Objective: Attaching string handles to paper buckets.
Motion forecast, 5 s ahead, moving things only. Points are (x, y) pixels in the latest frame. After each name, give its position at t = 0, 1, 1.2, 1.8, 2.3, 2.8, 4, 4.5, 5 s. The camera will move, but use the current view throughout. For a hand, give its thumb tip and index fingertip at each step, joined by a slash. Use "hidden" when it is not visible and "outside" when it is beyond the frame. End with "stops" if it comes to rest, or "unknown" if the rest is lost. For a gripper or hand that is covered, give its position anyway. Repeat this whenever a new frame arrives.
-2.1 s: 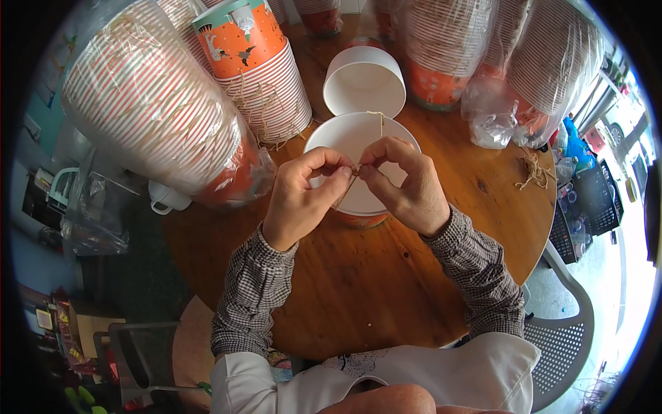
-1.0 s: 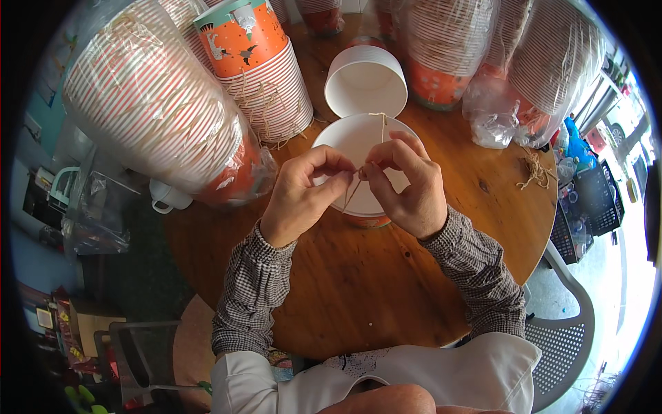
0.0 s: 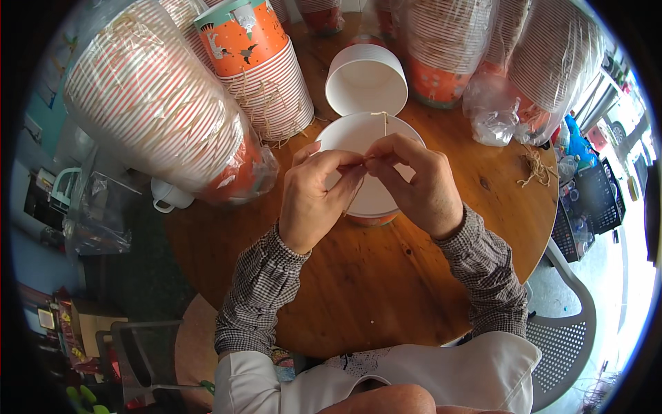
orange paper bucket: (368, 166) (361, 148) (358, 148) (371, 157) (371, 157) (364, 164) (358, 159) (312, 12) outside
piece of twine: (365, 161) (404, 148) (406, 147) (420, 118) (420, 118) (381, 161) hidden hidden hidden
left hand: (364, 169)/(362, 157) (352, 204)/(348, 202) (351, 205)/(348, 202) (314, 192)/(304, 166) (335, 196)/(342, 167) (339, 200)/(350, 170) (336, 193)/(336, 183) (253, 64)/(253, 66) (220, 43)/(224, 44)
right hand: (376, 168)/(377, 156) (427, 119)/(429, 113) (425, 122)/(428, 116) (440, 180)/(443, 176) (437, 188)/(437, 185) (387, 137)/(381, 130) (419, 209)/(412, 192) (423, 208)/(418, 190) (414, 232)/(404, 210)

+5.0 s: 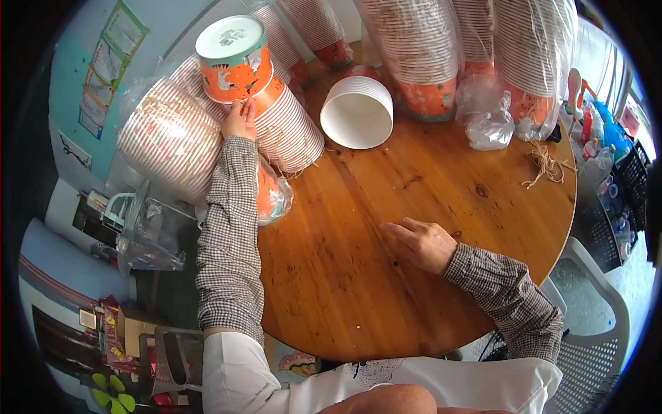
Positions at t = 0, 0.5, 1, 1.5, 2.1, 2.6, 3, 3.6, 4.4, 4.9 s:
orange paper bucket: (234, 60) (317, 55) (348, 54) (368, 93) (397, 219) (388, 214) (384, 217) (384, 199) (364, 183) (242, 47)
piece of twine: hidden hidden hidden (360, 118) (378, 221) (395, 214) (435, 205) (422, 218) hidden hidden
left hand: (234, 98)/(239, 97) (290, 52)/(276, 27) (339, 87)/(333, 88) (329, 139)/(339, 131) (338, 224)/(352, 220) (330, 222)/(347, 213) (326, 223)/(344, 213) (334, 220)/(338, 212) (320, 193)/(317, 187) (230, 83)/(233, 83)
right hand: (401, 245)/(389, 224) (398, 252)/(387, 234) (402, 242)/(395, 226) (440, 178)/(435, 172) (455, 171)/(447, 158) (423, 199)/(431, 192) (447, 177)/(422, 188) (419, 257)/(412, 249) (442, 225)/(440, 214) (433, 235)/(430, 224)

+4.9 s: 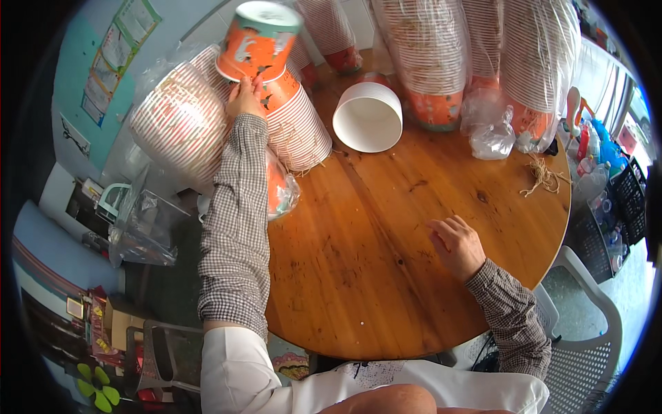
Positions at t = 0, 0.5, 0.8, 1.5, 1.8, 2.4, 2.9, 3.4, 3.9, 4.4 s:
orange paper bucket: (259, 43) (257, 73) (270, 78) (259, 86) stops
piece of twine: hidden hidden hidden hidden hidden (542, 148) (503, 189) (487, 205) (452, 197) (449, 200)
tangled bundle of twine: (544, 177) (544, 177) (544, 177) (544, 177) (544, 177) (544, 177) (534, 180) (523, 183) (508, 185) (513, 184)
left hand: (243, 77)/(246, 77) (269, 80)/(258, 74) (255, 72)/(245, 54) (321, 149)/(323, 138) (388, 203)/(390, 198) (427, 194)/(430, 186) (496, 191)/(501, 194) (433, 219)/(432, 220) (363, 185)/(376, 210) (391, 201)/(386, 217)
right hand: (435, 236)/(433, 225) (432, 244)/(428, 232) (431, 247)/(429, 236) (541, 196)/(542, 193) (561, 174)/(567, 167) (557, 129)/(554, 133) (501, 159)/(498, 164) (445, 216)/(443, 209) (394, 206)/(394, 204) (397, 213)/(400, 210)

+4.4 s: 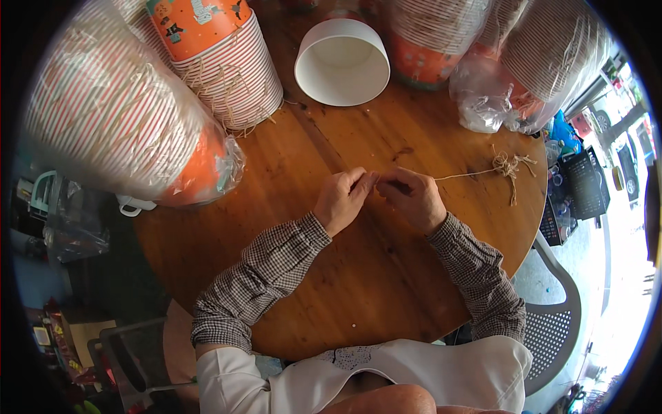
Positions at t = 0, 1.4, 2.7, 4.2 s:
orange paper bucket: (342, 63) (343, 62) (321, 147) (379, 135)
piece of twine: (447, 178) (451, 118) (483, 159) (456, 181)
left hand: (375, 173)/(365, 191) (307, 75)/(295, 73) (278, 138)/(281, 127) (358, 200)/(354, 183)
right hand: (382, 188)/(383, 183) (396, 69)/(394, 69) (437, 130)/(433, 126) (394, 180)/(395, 175)

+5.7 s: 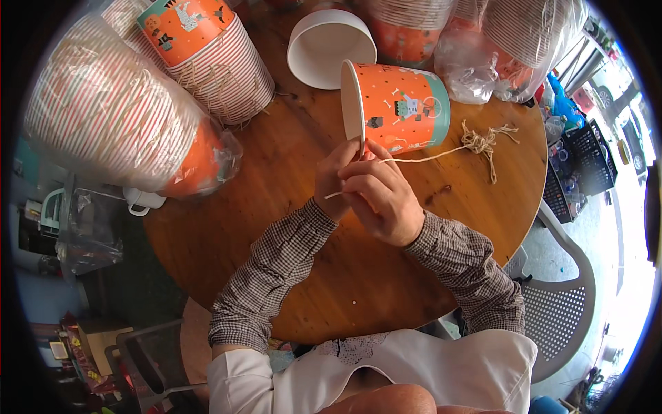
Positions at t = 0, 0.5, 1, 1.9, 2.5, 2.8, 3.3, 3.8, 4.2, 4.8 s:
orange paper bucket: (394, 108) (383, 110) (388, 113) (367, 104) (368, 106) (382, 102) (315, 100) (323, 116) (278, 130) (271, 172)
piece of twine: (412, 160) (414, 162) (427, 159) (444, 156) (442, 157) (444, 156) (390, 128) (402, 148) (397, 150) (413, 167)
tangled bundle of twine: (481, 143) (481, 143) (481, 143) (481, 143) (481, 143) (481, 143) (484, 143) (494, 136) stops
left hand: (371, 160)/(371, 149) (368, 159)/(372, 138) (376, 173)/(377, 162) (363, 155)/(355, 140) (371, 162)/(370, 144) (367, 156)/(364, 152) (300, 145)/(291, 151) (310, 174)/(305, 170) (312, 178)/(308, 176) (289, 165)/(285, 164)
right hand: (351, 192)/(351, 188) (350, 199)/(351, 190) (371, 176)/(370, 169) (385, 156)/(386, 152) (379, 157)/(382, 154) (383, 156)/(385, 147) (502, 121)/(505, 119) (366, 166)/(365, 151) (326, 167)/(329, 161) (334, 168)/(335, 169)

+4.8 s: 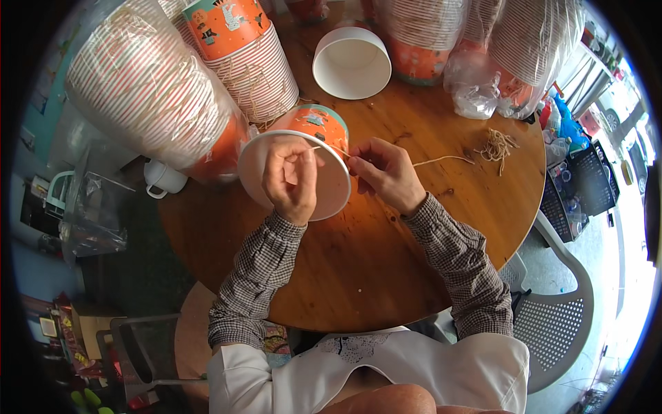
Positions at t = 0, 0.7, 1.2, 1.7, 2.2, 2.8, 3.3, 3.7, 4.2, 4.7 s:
orange paper bucket: (297, 158) (295, 120) (303, 126) (302, 131) (297, 133) (289, 134) (303, 135) (298, 135) (292, 136) (302, 137)
piece of twine: (420, 164) (405, 176) (417, 168) (348, 177) (356, 178) (342, 179) (365, 194) (381, 191) stops
left hand: (314, 153)/(311, 150) (305, 163)/(301, 157) (341, 172)/(344, 169) (327, 160)/(336, 163) (340, 174)/(342, 167) (334, 170)/(338, 170) (341, 175)/(347, 176) (342, 176)/(343, 174) (342, 181)/(341, 174) (340, 180)/(344, 183)
right hand: (352, 161)/(352, 163) (351, 180)/(352, 173) (356, 173)/(354, 168) (350, 177)/(353, 176) (362, 172)/(362, 170) (354, 185)/(352, 179) (356, 173)/(357, 169) (355, 182)/(357, 175) stops

